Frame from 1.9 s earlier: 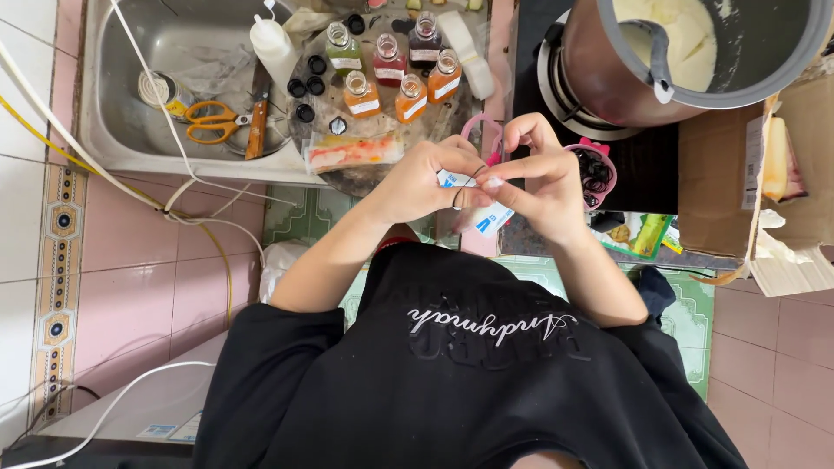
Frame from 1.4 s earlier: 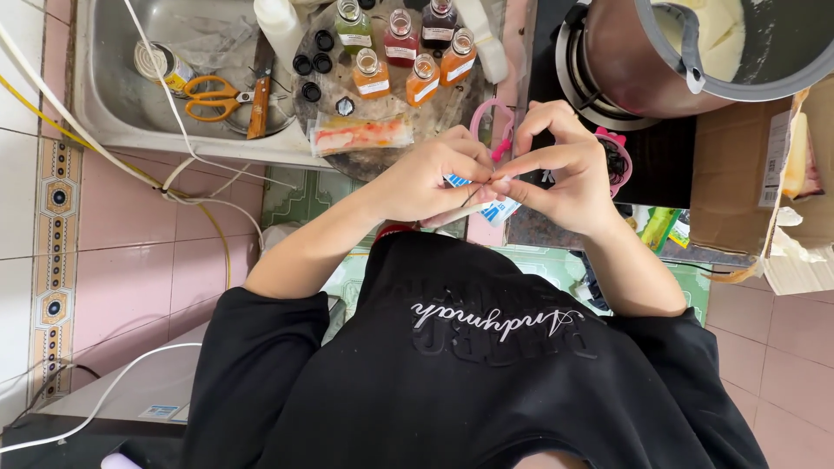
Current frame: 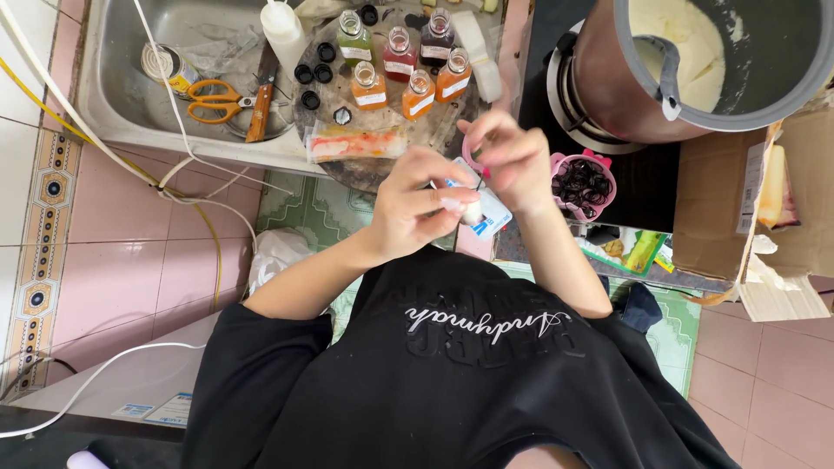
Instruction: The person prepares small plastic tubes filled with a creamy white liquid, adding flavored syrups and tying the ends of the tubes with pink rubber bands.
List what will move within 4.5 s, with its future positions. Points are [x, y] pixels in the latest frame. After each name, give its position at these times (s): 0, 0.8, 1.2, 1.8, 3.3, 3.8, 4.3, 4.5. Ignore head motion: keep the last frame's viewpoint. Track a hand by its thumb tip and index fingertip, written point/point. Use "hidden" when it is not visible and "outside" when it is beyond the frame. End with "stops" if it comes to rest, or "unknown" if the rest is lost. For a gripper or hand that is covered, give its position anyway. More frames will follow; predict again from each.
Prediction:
cream-filled plastic tube with red tip: [467, 210] [468, 260] [475, 219] [466, 213] [476, 257] [479, 289] [487, 186] [465, 155]
left hand: [462, 220]/[474, 202] [458, 245]/[455, 237] [433, 182]/[410, 169] [488, 200]/[498, 174] [477, 246]/[480, 239] [469, 297]/[470, 291] [447, 184]/[432, 172] [476, 114]/[483, 84]
right hand: [525, 165]/[501, 149] [472, 251]/[463, 234] [477, 226]/[473, 210] [492, 186]/[505, 175] [497, 260]/[485, 230] [486, 298]/[484, 286] [494, 188]/[489, 177] [477, 164]/[478, 154]

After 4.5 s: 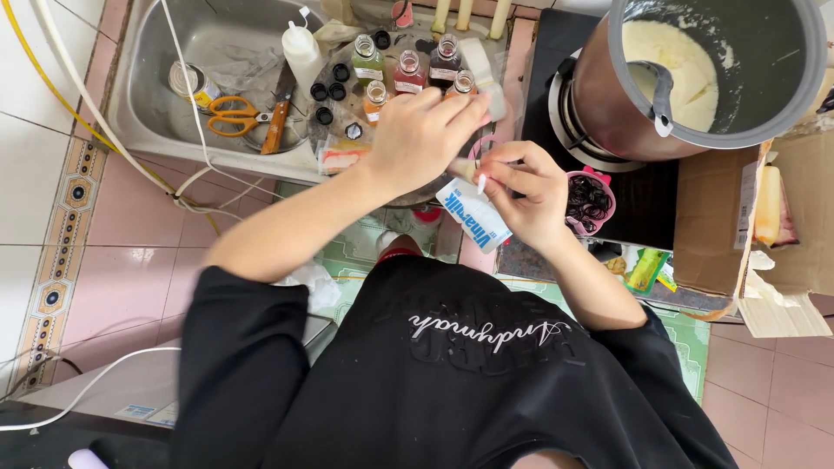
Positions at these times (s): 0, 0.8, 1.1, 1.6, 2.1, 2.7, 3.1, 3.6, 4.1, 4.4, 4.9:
cream-filled plastic tube with red tip: [467, 172] [459, 205] [456, 217] [451, 217] [450, 221] [455, 224] [468, 220] [478, 212] [467, 230] [475, 214] [467, 219]
black rubber band: hidden hidden hidden hidden hidden hidden [502, 184] [488, 215] stops
left hand: [477, 134]/[483, 106] [489, 195]/[494, 182] [486, 189]/[489, 184] [486, 183]/[490, 175] [488, 184]/[495, 180] [490, 185]/[496, 179] [491, 186]/[494, 177] [482, 216]/[491, 209] [484, 197]/[492, 194] [472, 205]/[488, 198] [464, 205]/[456, 201]
right hand: [478, 181]/[479, 171] [506, 204]/[495, 191] [512, 193]/[498, 177] [520, 185]/[501, 168] [515, 184]/[505, 176] [507, 186]/[506, 180] [514, 191]/[516, 183] [502, 210]/[503, 189] [581, 223]/[580, 227] [500, 170]/[492, 154] [473, 221]/[468, 201]

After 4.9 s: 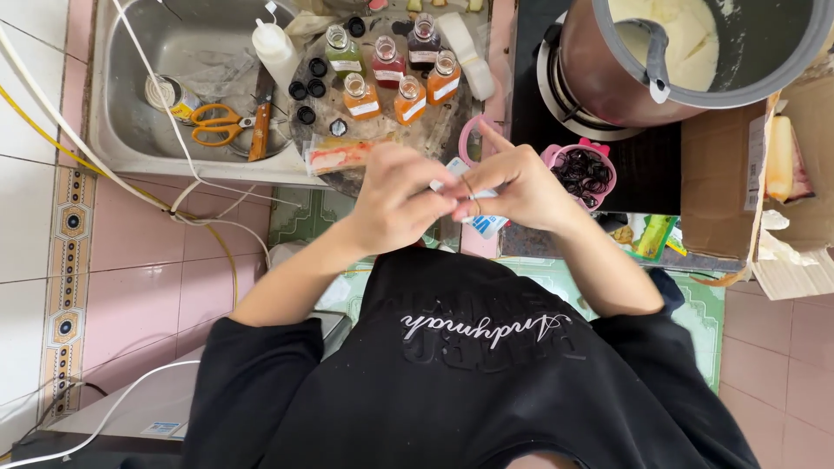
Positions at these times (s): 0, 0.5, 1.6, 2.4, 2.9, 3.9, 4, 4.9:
cream-filled plastic tube with red tip: [451, 208] [474, 265] [449, 181] [455, 200] [458, 212] outside outside hidden
black rubber band: [472, 198] [471, 252] [470, 126] [490, 167] [502, 192] hidden hidden hidden
left hand: [445, 194]/[436, 192] [457, 247]/[469, 238] [476, 133]/[469, 120] [471, 194]/[471, 191] [477, 199]/[481, 193] [495, 147]/[510, 136] [487, 144]/[500, 137] [420, 124]/[428, 117]
right hand: [458, 209]/[452, 189] [466, 261]/[464, 251] [454, 190]/[454, 187] [496, 193]/[477, 182] [525, 216]/[522, 196] outside outside [579, 225]/[581, 210]

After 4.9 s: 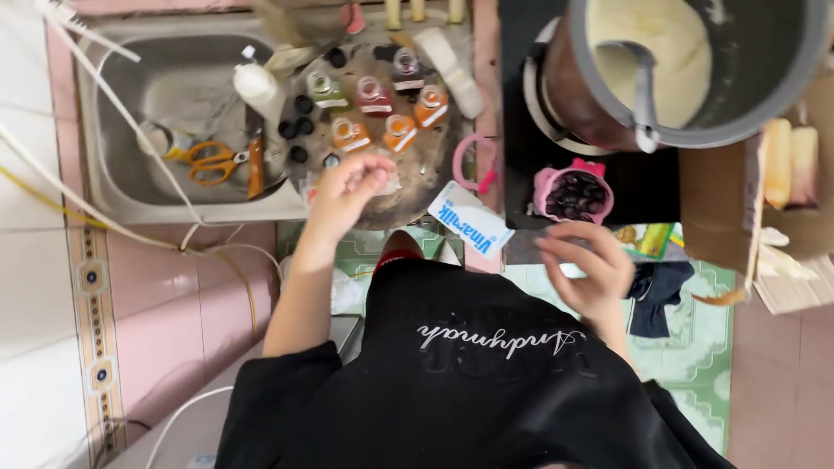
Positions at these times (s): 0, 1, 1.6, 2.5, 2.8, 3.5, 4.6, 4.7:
cream-filled plastic tube with green syrup: [392, 14] outside outside outside [345, 62] [303, 270] [289, 360] [291, 372]
left hand: [383, 175]/[391, 166] outside outside outside [342, 18]/[329, 15] [291, 255]/[290, 247] [259, 373]/[254, 366] [246, 381]/[241, 377]
right hand: [547, 250]/[545, 238] [482, 232]/[483, 224] [469, 229]/[468, 219] [484, 219]/[485, 207] [426, 138]/[432, 114] [320, 235]/[315, 228] [301, 338]/[301, 310] [308, 347]/[305, 318]

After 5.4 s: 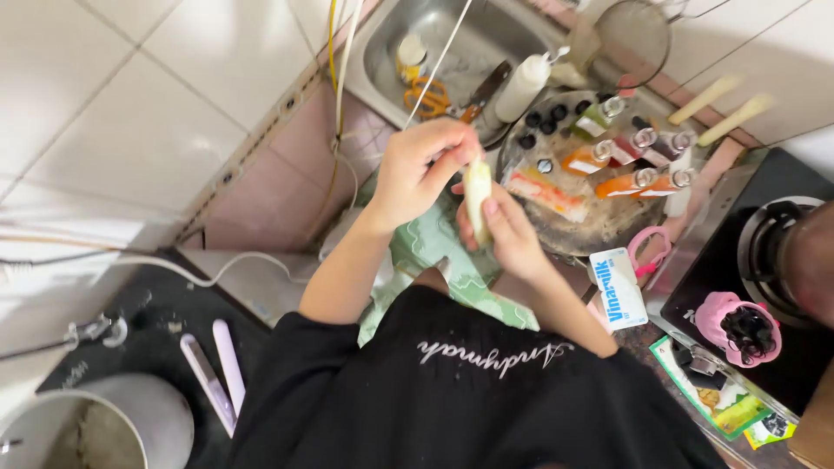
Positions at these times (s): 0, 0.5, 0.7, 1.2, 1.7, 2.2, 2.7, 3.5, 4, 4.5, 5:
cream-filled plastic tube with green syrup: [478, 198] [511, 130] [532, 77] [544, 23] [549, 13] [581, 64] [596, 98] [597, 277] [603, 279] [646, 217] [651, 166]
black rubber band: hidden hidden hidden hidden hidden hidden hidden hidden hidden [685, 187] [678, 121]
left hand: [468, 147]/[469, 146] [498, 73]/[500, 77] [517, 12]/[518, 17] outside outside [572, 28]/[579, 7] [613, 58]/[611, 56] [681, 223]/[686, 222] [665, 223]/[671, 216] [681, 192]/[680, 188] [677, 120]/[676, 112]
right hand: [482, 200]/[458, 196] [526, 132]/[487, 143] [522, 100]/[533, 93] [563, 52]/[533, 49] [549, 22]/outside [569, 46]/[552, 48] [604, 92]/[588, 90] [621, 278]/[618, 269] [626, 282]/[626, 273] [663, 206]/[671, 196] [655, 151]/[656, 143]

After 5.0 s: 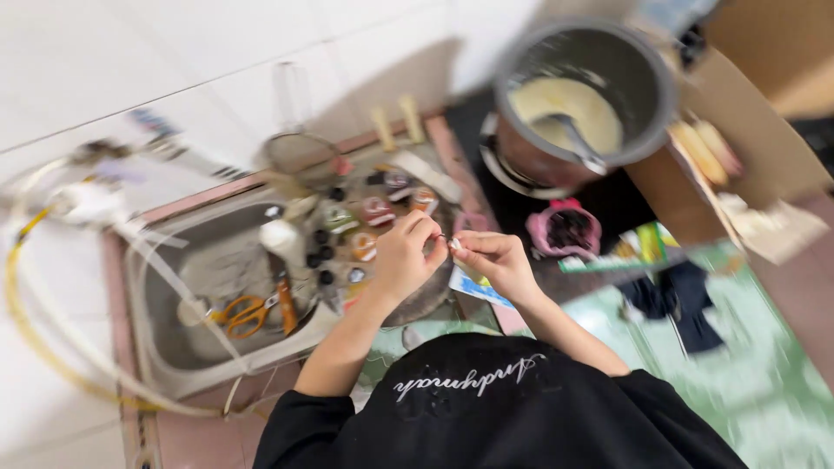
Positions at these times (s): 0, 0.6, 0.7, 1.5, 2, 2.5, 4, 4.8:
cream-filled plastic tube with green syrup: [469, 266] [382, 263] [378, 256] [379, 288] [385, 276] [380, 279] [407, 303] [390, 288]
black rubber band: [443, 240] [361, 258] [360, 250] [377, 274] hidden hidden hidden [381, 279]
left hand: [442, 238]/[434, 237] [360, 247]/[380, 237] [380, 253]/[374, 218] [396, 272]/[398, 261] [387, 265]/[388, 263] [377, 272]/[383, 269] [388, 319]/[380, 308] [401, 288]/[401, 269]
right hand: [458, 256]/[452, 248] [394, 253]/[385, 247] [386, 245]/[377, 237] [397, 262]/[382, 252] [406, 255]/[398, 257] [404, 218]/[412, 203] [410, 303]/[399, 297] [397, 268]/[393, 257]

